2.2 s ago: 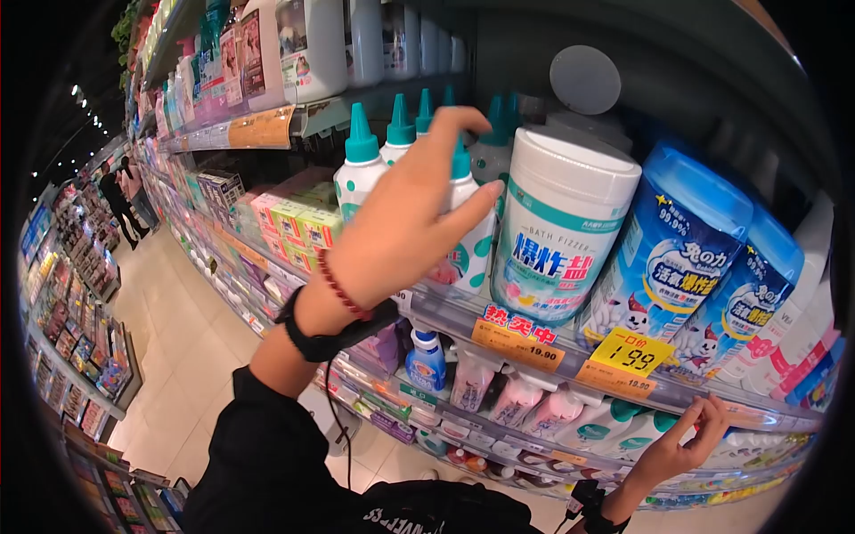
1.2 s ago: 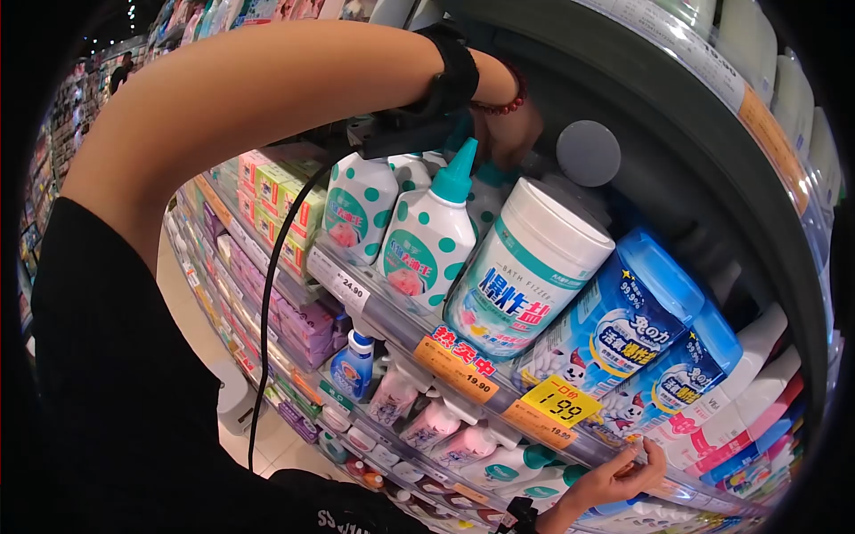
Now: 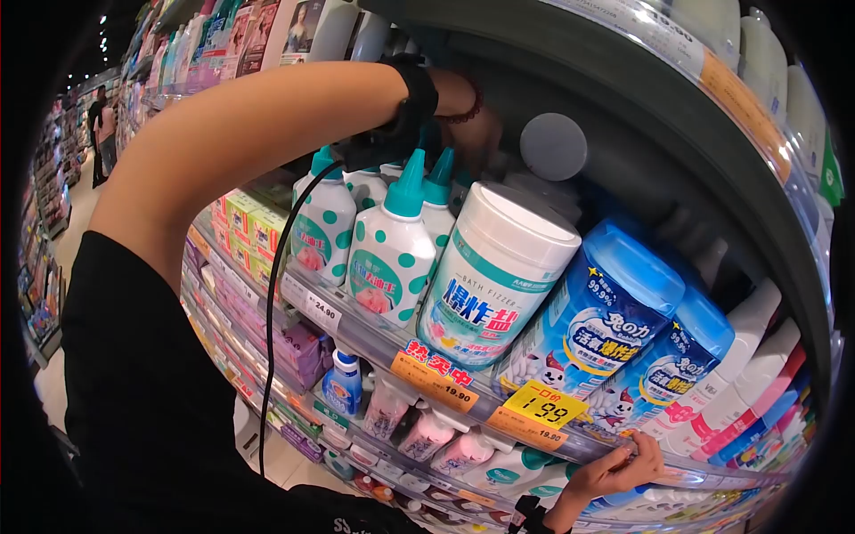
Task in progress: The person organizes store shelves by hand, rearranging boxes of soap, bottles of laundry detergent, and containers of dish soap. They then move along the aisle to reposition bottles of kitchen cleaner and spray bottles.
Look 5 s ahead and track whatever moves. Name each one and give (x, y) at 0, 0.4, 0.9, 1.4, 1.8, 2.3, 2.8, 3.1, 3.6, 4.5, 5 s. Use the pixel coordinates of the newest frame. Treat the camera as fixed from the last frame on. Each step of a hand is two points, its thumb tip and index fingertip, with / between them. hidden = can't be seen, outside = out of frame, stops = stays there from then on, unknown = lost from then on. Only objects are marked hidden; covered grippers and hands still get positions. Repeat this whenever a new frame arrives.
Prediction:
white VIGA bleach bottle: (715, 367) (715, 367) (715, 367) (715, 367) (715, 367) (715, 367) (715, 367) (697, 388) (707, 396) (698, 386) (708, 399)
left hand: (475, 176)/(480, 172) (461, 171)/(459, 168) (478, 152)/(473, 150) (290, 337)/(312, 318) (309, 335)/(320, 316) (542, 466)/(549, 438) (749, 368)/(762, 315) (753, 343)/(753, 317) (763, 344)/(782, 284) (764, 314)/(767, 257) (761, 324)/(768, 272)
right hand: (629, 448)/(639, 434) (629, 447)/(638, 436) (628, 449)/(639, 435) (600, 462)/(652, 447) (640, 520)/(712, 510) (705, 512)/(756, 490) (722, 498)/(769, 457) (738, 454)/(776, 435) (741, 433)/(776, 424) stops

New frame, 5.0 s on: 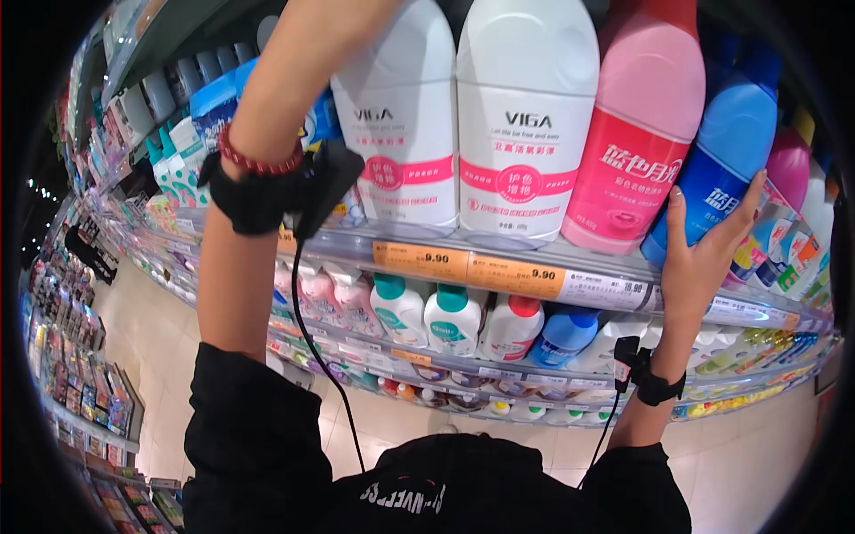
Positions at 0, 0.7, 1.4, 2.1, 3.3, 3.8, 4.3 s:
white VIGA bleach bottle: (398, 120) (381, 56) stops
left hand: outside (597, 53)/outside (583, 122)/outside (700, 60)/outside unknown
right hand: (675, 189)/(761, 170) (681, 195)/(761, 176) (681, 224)/(765, 205) (741, 316)/(755, 294) (777, 298)/(808, 278) (767, 261)/(807, 249) (770, 270)/(810, 255)

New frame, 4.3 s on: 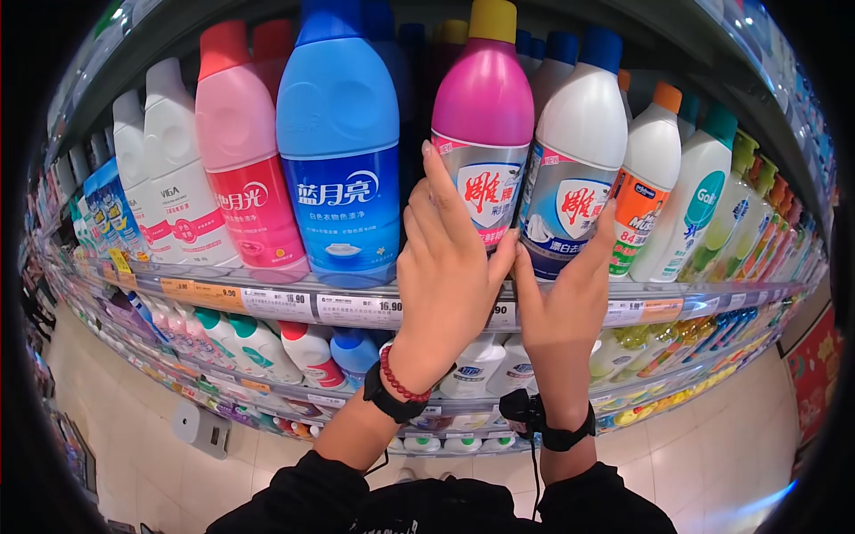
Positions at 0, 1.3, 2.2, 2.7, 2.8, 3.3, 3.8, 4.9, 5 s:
magenta bleach bottle with yellow cap: (481, 144) (481, 152) (480, 150) (467, 151) (462, 152) (567, 158) stops
white bleach bottle with blue cap: (574, 158) (575, 170) (575, 172) (580, 177) (596, 171) stops
left hand: (505, 234)/(425, 150) (507, 235)/(431, 155) (515, 235)/(434, 156) (504, 232)/(435, 159) (498, 231)/(440, 159) (665, 254)/(648, 201) (645, 233)/(661, 173) (693, 233)/(714, 180) (693, 234)/(716, 180)
right hand: (528, 248)/(618, 203) (524, 249)/(616, 212) (525, 253)/(618, 219) (557, 276)/(613, 227) (599, 289)/(643, 239) (718, 269)/(742, 244) (710, 264)/(745, 244) (694, 266)/(738, 244) (692, 266)/(737, 244)

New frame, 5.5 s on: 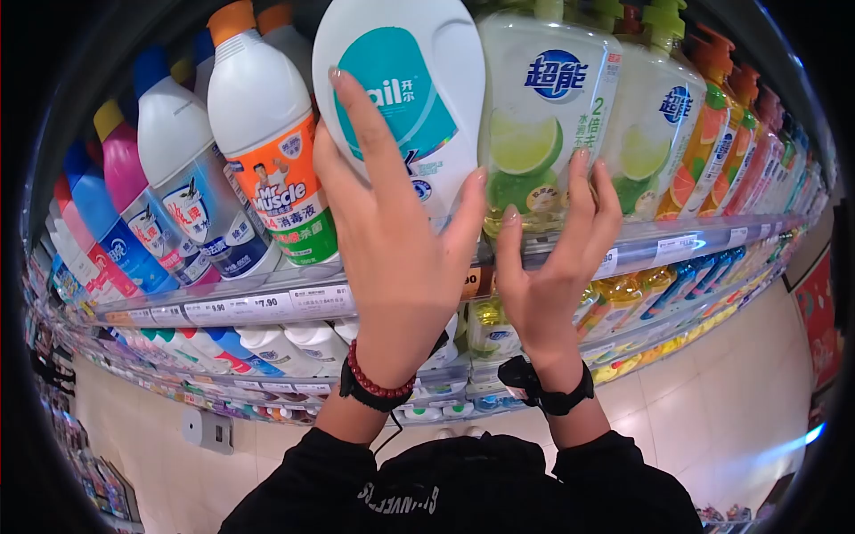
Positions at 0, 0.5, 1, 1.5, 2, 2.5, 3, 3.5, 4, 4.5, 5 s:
white and teal Gail bottle: (403, 113) (420, 100) stops
lime dish soap pump bottle: (545, 117) (540, 117) (540, 117) (548, 119) (558, 128) (579, 108) stops
left hand: (458, 176)/(340, 75) (503, 262)/(398, 185) (602, 174)/(563, 103) (584, 163)/(552, 91) (588, 165)/(543, 96) (657, 203)/(661, 145) (674, 182)/(669, 122) (676, 173)/(678, 110) (669, 176)/(677, 108) (668, 179)/(673, 112) (666, 179)/(666, 104)
right hand: (522, 215)/(583, 155) (527, 269)/(546, 215) (709, 239)/(722, 207) (731, 237)/(728, 222) (732, 233)/(730, 218) (688, 196)/(735, 160) (686, 189)/(737, 158) (688, 191)/(740, 157) (681, 212)/(729, 171) (687, 219)/(730, 176) (688, 225)/(726, 180)

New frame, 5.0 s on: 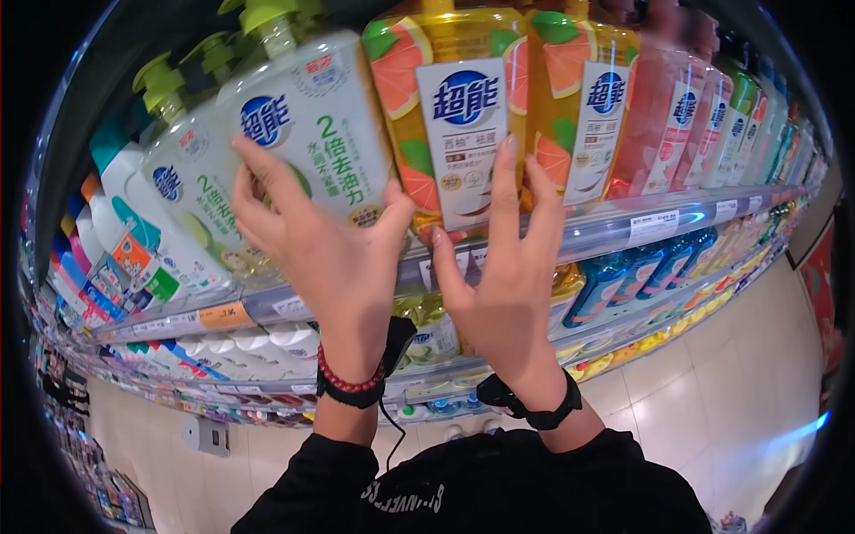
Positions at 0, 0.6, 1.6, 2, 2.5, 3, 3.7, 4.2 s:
left hand: (381, 186)/(240, 136) (371, 183)/(265, 138) (605, 144)/(568, 88) (684, 70)/outside outside outside unknown
right hand: (454, 236)/(513, 148) (502, 261)/(510, 198) (700, 194)/(705, 169) (698, 199)/(700, 178) (693, 201)/(694, 184) (685, 205)/(690, 183) unknown

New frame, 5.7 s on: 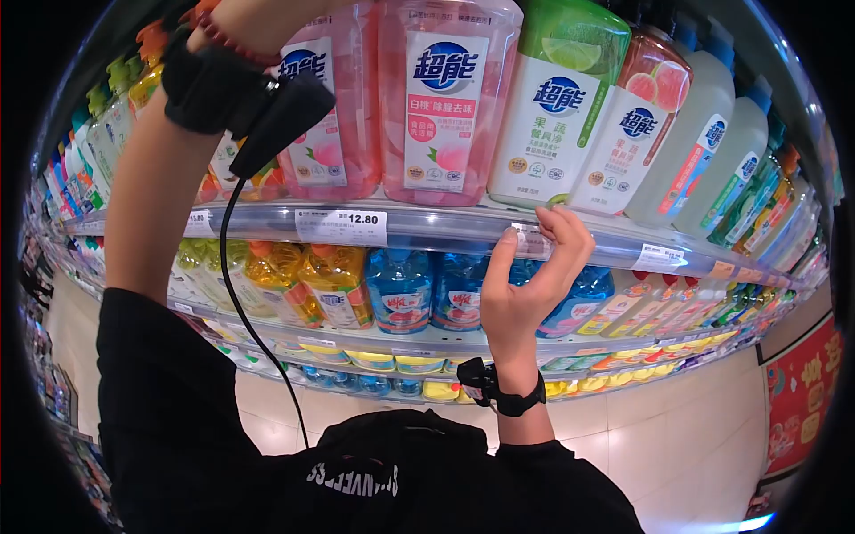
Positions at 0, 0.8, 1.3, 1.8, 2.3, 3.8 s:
left hand: outside (239, 418)/(240, 413) (305, 499)/(290, 479) (355, 468)/(341, 446) (363, 359)/(335, 335) (419, 247)/(402, 232)
right hand: (510, 238)/(540, 212) (593, 347)/(607, 351) (578, 417)/(577, 408) (530, 382)/(533, 370) (473, 270)/(488, 238) (458, 244)/(463, 242)

